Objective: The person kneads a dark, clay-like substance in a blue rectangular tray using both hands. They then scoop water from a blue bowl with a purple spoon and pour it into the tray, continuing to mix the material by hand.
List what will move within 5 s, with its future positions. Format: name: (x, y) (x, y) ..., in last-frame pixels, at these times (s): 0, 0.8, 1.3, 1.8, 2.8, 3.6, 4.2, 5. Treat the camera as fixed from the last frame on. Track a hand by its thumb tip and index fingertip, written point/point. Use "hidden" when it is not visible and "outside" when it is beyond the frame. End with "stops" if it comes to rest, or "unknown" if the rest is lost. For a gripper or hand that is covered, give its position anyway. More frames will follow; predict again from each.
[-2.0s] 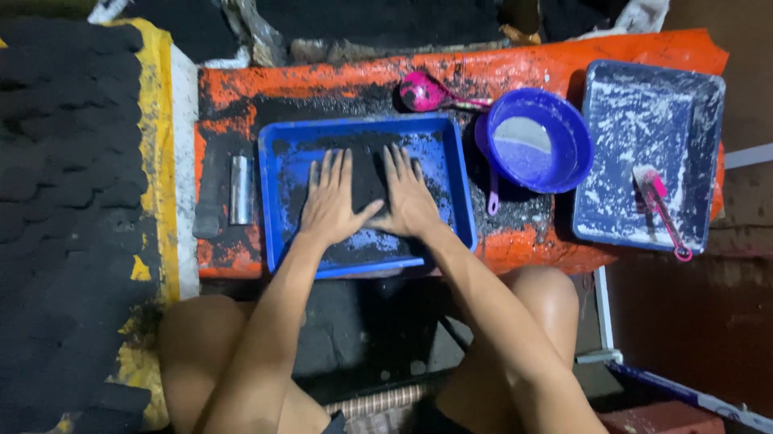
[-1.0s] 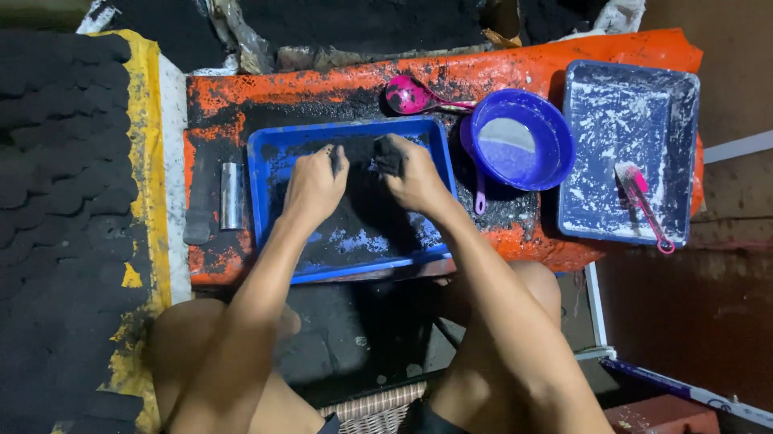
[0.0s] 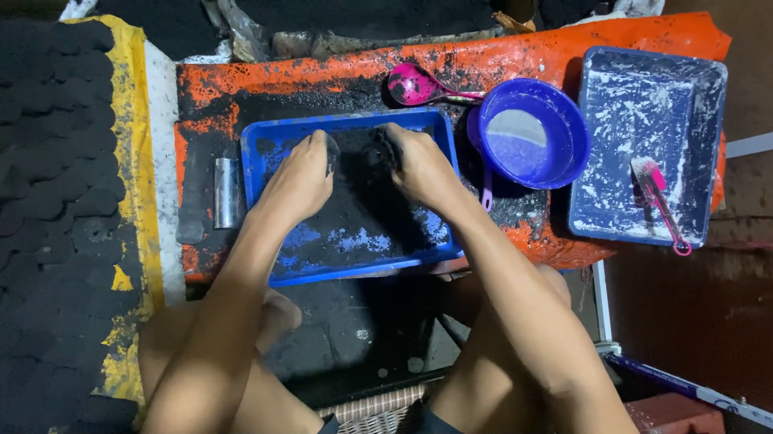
left hand: (320, 165)/(323, 146) (345, 138)/(332, 155) (360, 138)/(317, 178) (320, 162)/(321, 143) (313, 163)/(320, 145) (341, 180)/(326, 148) (360, 227)/(316, 161) (359, 182)/(343, 176)
right hand: (391, 156)/(385, 150) (391, 118)/(398, 153) (367, 117)/(378, 151) (392, 159)/(382, 142) (372, 143)/(376, 144) (379, 154)/(374, 147) (386, 256)/(405, 169) (357, 193)/(354, 174)

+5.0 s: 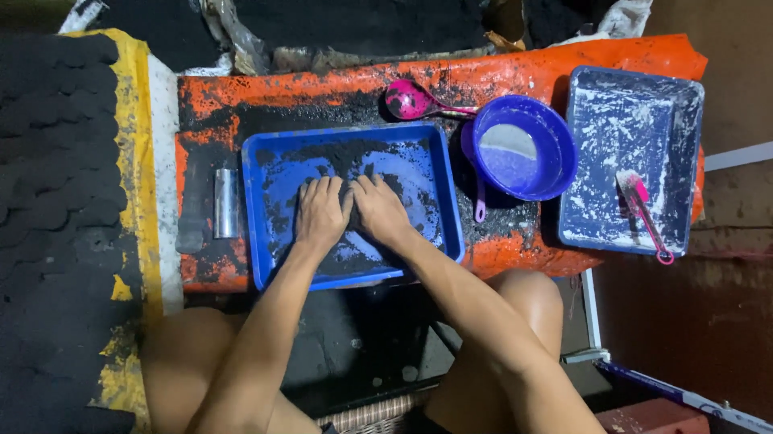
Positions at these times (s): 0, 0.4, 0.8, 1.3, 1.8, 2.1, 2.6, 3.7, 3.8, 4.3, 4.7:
left hand: (356, 194)/(340, 188) (351, 172)/(338, 180) (329, 183)/(334, 165) (326, 162)/(321, 161) (322, 173)/(319, 156) (322, 182)/(323, 167) (336, 177)/(330, 165) (317, 172)/(320, 164) (311, 175)/(322, 160) (331, 176)/(332, 153) (313, 194)/(298, 179)
right hand: (354, 205)/(350, 186) (369, 212)/(356, 185) (371, 181)/(371, 172) (363, 171)/(379, 172) (386, 184)/(382, 171) (382, 166)/(385, 170) (385, 175)/(382, 156) (370, 173)/(366, 166) (373, 174)/(370, 169) (377, 182)/(378, 170) (417, 216)/(418, 208)

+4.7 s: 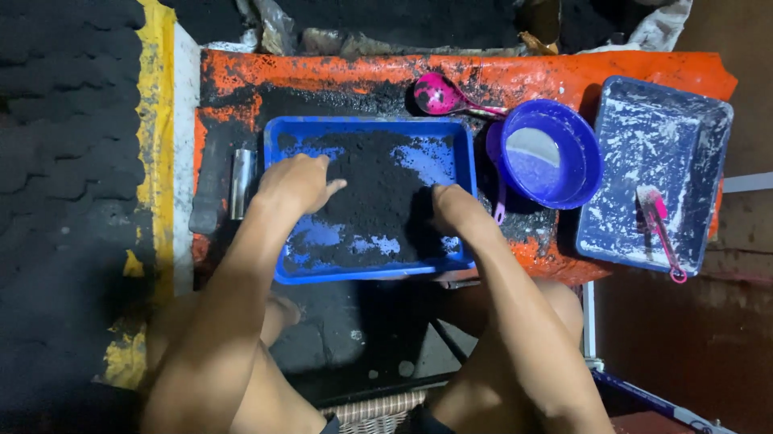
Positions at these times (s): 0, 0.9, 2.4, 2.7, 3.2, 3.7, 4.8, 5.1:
dark clay-like mixture: (372, 195) (362, 191) (356, 190) (344, 196) (355, 195) (378, 198) (368, 198) (366, 193)
left hand: (339, 184)/(323, 167) (339, 177)/(322, 159) (335, 173)/(321, 156) (335, 173)/(321, 154) (333, 177)/(315, 153) (379, 175)/(370, 155) (355, 157)/(321, 142) (363, 162)/(347, 143)
right hand: (438, 214)/(439, 206) (386, 167)/(387, 164) (378, 172)/(375, 170) (345, 193)/(346, 154) (377, 181)/(377, 161) (365, 226)/(373, 158) (377, 156)/(403, 138) (368, 167)/(378, 140)

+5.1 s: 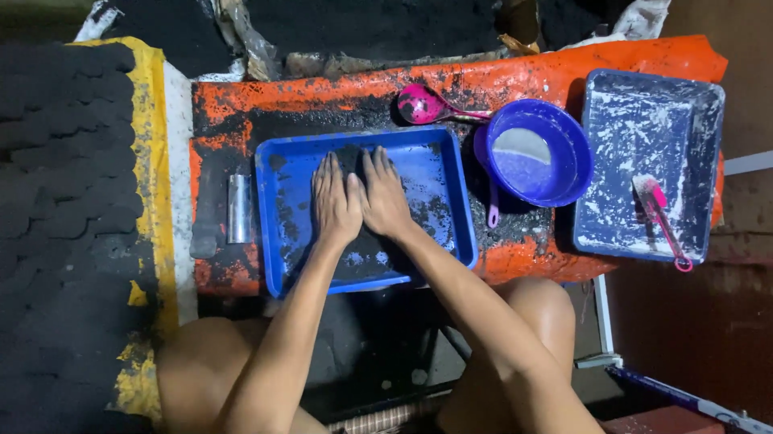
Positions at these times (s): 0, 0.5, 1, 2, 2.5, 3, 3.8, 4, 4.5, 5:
dark clay-like mixture: (358, 205) (359, 219) (368, 220) (364, 222) (374, 213) (359, 209) (367, 210) (377, 209) (385, 217) (366, 218)
round blue bowl: (539, 152) (539, 152) (539, 152) (539, 152) (539, 152) (539, 152) (539, 152) (539, 152) (539, 152) (525, 128)
left hand: (351, 176)/(336, 158) (335, 182)/(334, 168) (388, 243)/(361, 184) (360, 272)/(356, 194) (385, 267)/(375, 195) (367, 236)/(352, 186) (360, 234)/(358, 199) (362, 235)/(361, 202) (378, 207)/(370, 194) (378, 182)/(376, 181)
right hand: (356, 180)/(365, 153) (360, 184)/(361, 165) (357, 257)/(368, 178) (374, 274)/(375, 182) (382, 264)/(388, 187) (375, 236)/(365, 205) (381, 218)/(383, 200) (413, 177)/(409, 162) (563, 173)/(600, 172) (558, 161)/(568, 159)

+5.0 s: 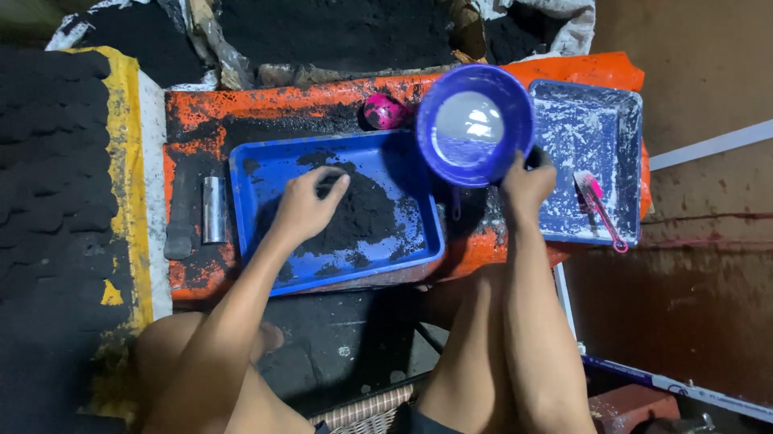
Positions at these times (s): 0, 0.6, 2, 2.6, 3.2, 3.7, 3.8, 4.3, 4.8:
round blue bowl: (476, 125) (321, 122) (307, 95) (328, 126) (339, 120) (328, 110) (329, 110) (325, 110) (322, 113)
light purple spoon: (455, 201) (455, 201) (457, 106) (357, 114) (338, 129) (338, 131) (336, 126) (336, 120) (321, 156)
left hand: (348, 173)/(346, 174) (255, 117)/(279, 124) (246, 79)/(268, 98) (282, 93)/(292, 99) (294, 96)/(301, 92) (285, 89)/(290, 81) (282, 90)/(287, 78) (279, 89)/(285, 80) (275, 84)/(289, 97)
right hand: (505, 152)/(513, 150) (378, 143)/(384, 132) (455, 118)/(465, 133) (385, 150)/(375, 118) (374, 158)/(350, 134) (375, 158)/(352, 139) (372, 157)/(348, 134) (371, 156)/(354, 126) (359, 179)/(341, 155)

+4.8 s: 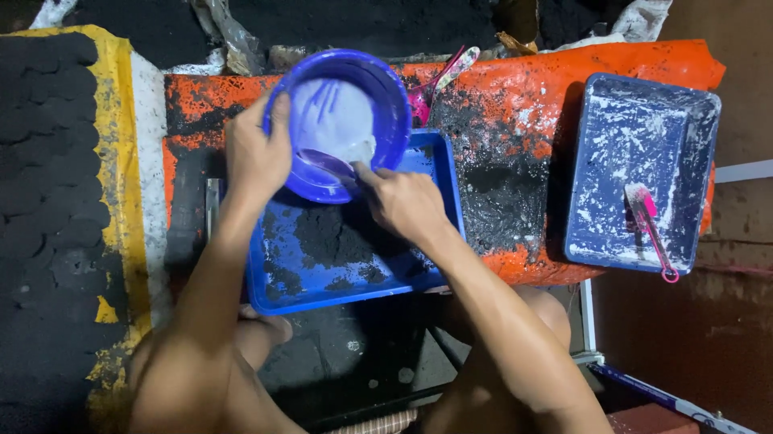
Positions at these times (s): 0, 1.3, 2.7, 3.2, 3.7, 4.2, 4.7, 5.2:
round blue bowl: (337, 125) (332, 136) (334, 137) (334, 138) (343, 142) (344, 138) (337, 139) (327, 137)
light purple spoon: (335, 168) (348, 142) (372, 137) (379, 130) (366, 136) (354, 155) (352, 173) (369, 132)
left hand: (280, 92)/(298, 102) (289, 96)/(293, 93) (283, 95)/(295, 93) (286, 96)/(297, 93) (295, 99)/(309, 108) (291, 96)/(306, 98) (289, 97)/(301, 100) (284, 94)/(286, 103)
right hand: (377, 196)/(358, 167) (375, 169)/(375, 159) (395, 173)/(398, 157) (400, 167)/(405, 156) (391, 174)/(393, 164) (376, 176)/(381, 178) (380, 192)/(381, 194) (387, 159)/(402, 161)

